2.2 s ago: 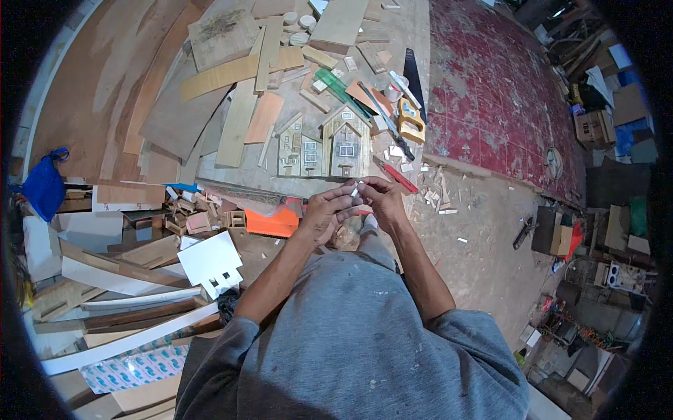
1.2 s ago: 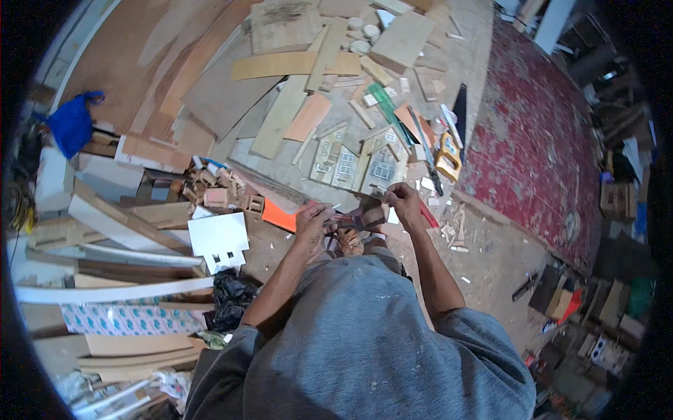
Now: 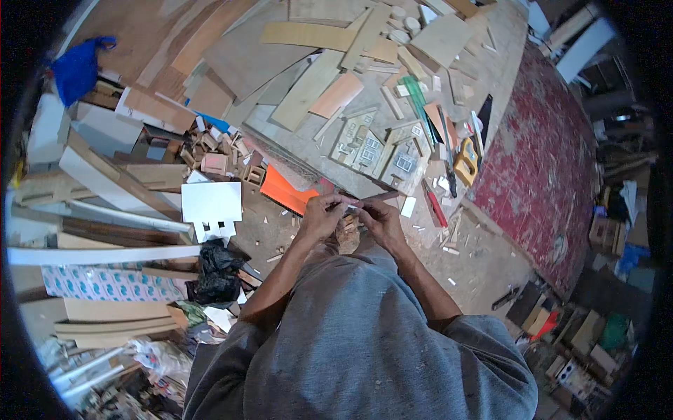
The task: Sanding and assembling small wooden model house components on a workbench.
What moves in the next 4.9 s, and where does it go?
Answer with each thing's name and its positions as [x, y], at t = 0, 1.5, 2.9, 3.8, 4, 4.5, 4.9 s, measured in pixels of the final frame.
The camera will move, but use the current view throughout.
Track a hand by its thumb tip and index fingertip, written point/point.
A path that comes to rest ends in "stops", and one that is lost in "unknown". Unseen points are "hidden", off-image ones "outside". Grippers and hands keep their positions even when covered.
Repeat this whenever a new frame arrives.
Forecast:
small thin wooden strip: [350, 207] [367, 197] [456, 200] [456, 181] stops
folded maroon sandpaper: [379, 198] [387, 194] [475, 198] [464, 196] [469, 191] [469, 187] [475, 183]
left hand: [343, 205]/[347, 203] [364, 193]/[366, 183] [452, 203]/[457, 194] [453, 187]/[459, 179] stops
right hand: [357, 212]/[355, 207] [387, 208]/[391, 194] [474, 208]/[473, 198] [467, 199]/[469, 191] [469, 204]/[467, 197] [466, 202]/[466, 194] [471, 194]/[469, 187]

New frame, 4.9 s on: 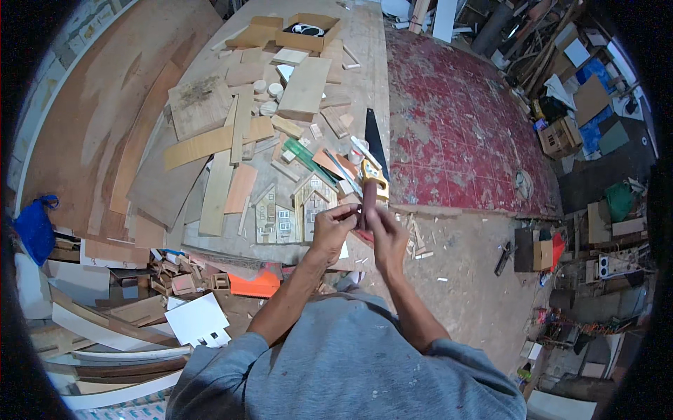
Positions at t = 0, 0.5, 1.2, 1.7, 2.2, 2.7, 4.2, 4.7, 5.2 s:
small thin wooden strip: [357, 210] [356, 210] [347, 203] [355, 207] [356, 207] [363, 211] [375, 213] stops
folded maroon sandpaper: [369, 202] [366, 200] [356, 215] [381, 219] [375, 212] [373, 214] [383, 217] [379, 215] [375, 214]
left hand: [357, 216]/[360, 205] [354, 213]/[358, 203] [350, 208]/[351, 198] [355, 208]/[357, 200] [355, 210]/[356, 202] [361, 215]/[362, 205] [373, 221]/[371, 210] stops
right hand: [369, 214]/[368, 207] [368, 208]/[366, 202] [361, 225]/[361, 219] [385, 229]/[385, 221] [380, 223]/[379, 215] [378, 224]/[374, 217] [391, 228]/[385, 218] [390, 224]/[381, 215] [387, 223]/[378, 214]

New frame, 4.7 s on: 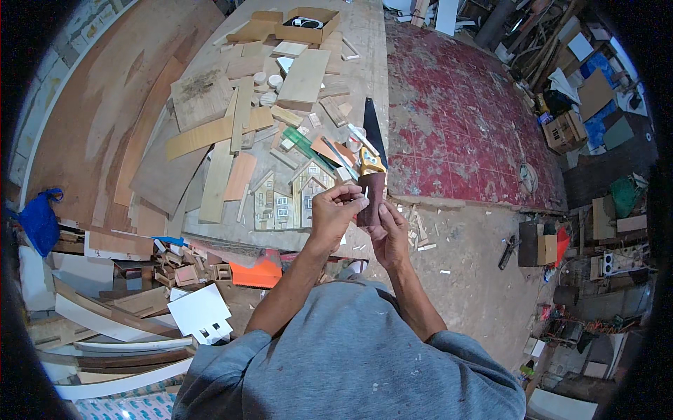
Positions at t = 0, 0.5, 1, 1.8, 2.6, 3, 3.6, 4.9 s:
right hand: [383, 207]/[374, 199] [379, 206]/[371, 198] [378, 205]/[370, 199] [372, 208]/[366, 203] [369, 212]/[368, 208] [380, 200]/[374, 197] stops

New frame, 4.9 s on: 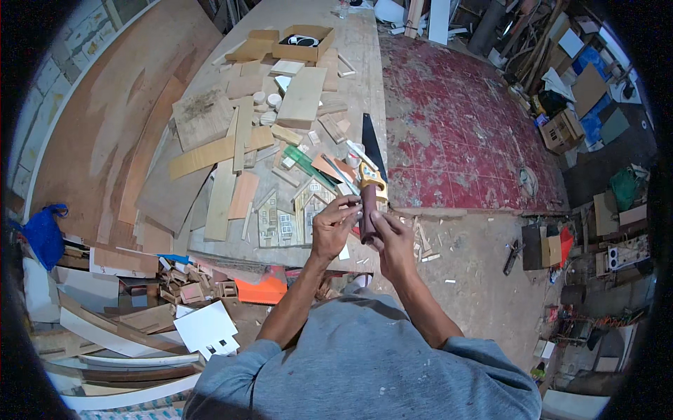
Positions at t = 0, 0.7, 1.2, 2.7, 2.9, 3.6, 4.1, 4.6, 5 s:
small thin wooden strip: [360, 209] [359, 209] [356, 208] [348, 210] [344, 215] [310, 224] [280, 258] [251, 275] [259, 252]
folded maroon sandpaper: [368, 212] [369, 212] [365, 211] [359, 192] [358, 192] [350, 230] [362, 261] [325, 168] [335, 164]
left hand: [358, 217]/[363, 206] [359, 222]/[364, 210] [356, 217]/[360, 206] [346, 218]/[349, 207] [344, 219]/[347, 210] [311, 227]/[311, 218] [283, 262]/[283, 253] [255, 268]/[257, 268] [251, 250]/[254, 250]
right hand: [377, 210]/[370, 210] [376, 209]/[373, 207] [374, 208]/[370, 208] [368, 195]/[362, 196] [366, 196]/[360, 194] [356, 237]/[354, 229] [364, 262]/[366, 258] [332, 172]/[327, 156] [292, 223]/[290, 218]

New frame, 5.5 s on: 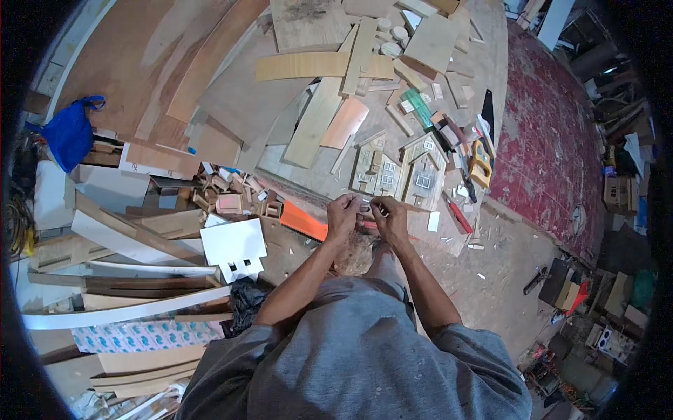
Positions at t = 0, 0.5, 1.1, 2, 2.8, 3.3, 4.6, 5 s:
small thin wooden strip: [365, 203] [361, 177] [366, 176] [367, 176] [365, 174] [366, 174] [340, 180] [367, 197]
left hand: [360, 198]/[363, 198] [351, 181]/[353, 173] [352, 185]/[360, 175] [351, 186]/[358, 175] [351, 180]/[354, 170] [354, 178]/[357, 172] [336, 183]/[340, 178] [369, 201]/[367, 194]
right hand: [375, 205]/[375, 201] [376, 181]/[374, 177] [372, 179]/[371, 176] [376, 186]/[375, 180] [374, 182]/[375, 177] [378, 184]/[380, 180] [436, 197]/[439, 192] [480, 136]/[480, 119]

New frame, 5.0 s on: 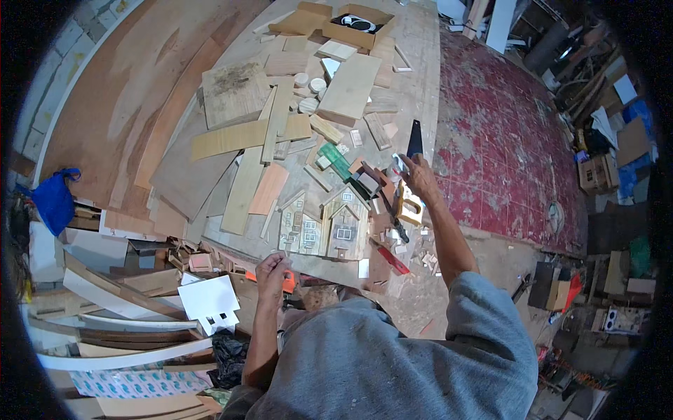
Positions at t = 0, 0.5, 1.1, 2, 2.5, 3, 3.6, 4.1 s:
small thin wooden strip: [286, 257] [302, 223] [291, 244] [246, 269] [249, 271] [275, 260] [269, 253] [261, 253]
left hand: [287, 261]/[287, 254] [303, 230]/[301, 216] [286, 252]/[287, 230] [239, 274]/[243, 255] [241, 271]/[246, 260] [267, 260]/[269, 251] [275, 252]/[274, 247] [263, 255]/[259, 249]
right hand: [403, 174]/[401, 156] [401, 170]/[396, 158] [319, 260]/[310, 232] [268, 287]/[253, 272] [266, 284]/[252, 275] [288, 292]/[283, 277] [401, 183]/[403, 164] [404, 182]/[400, 163]

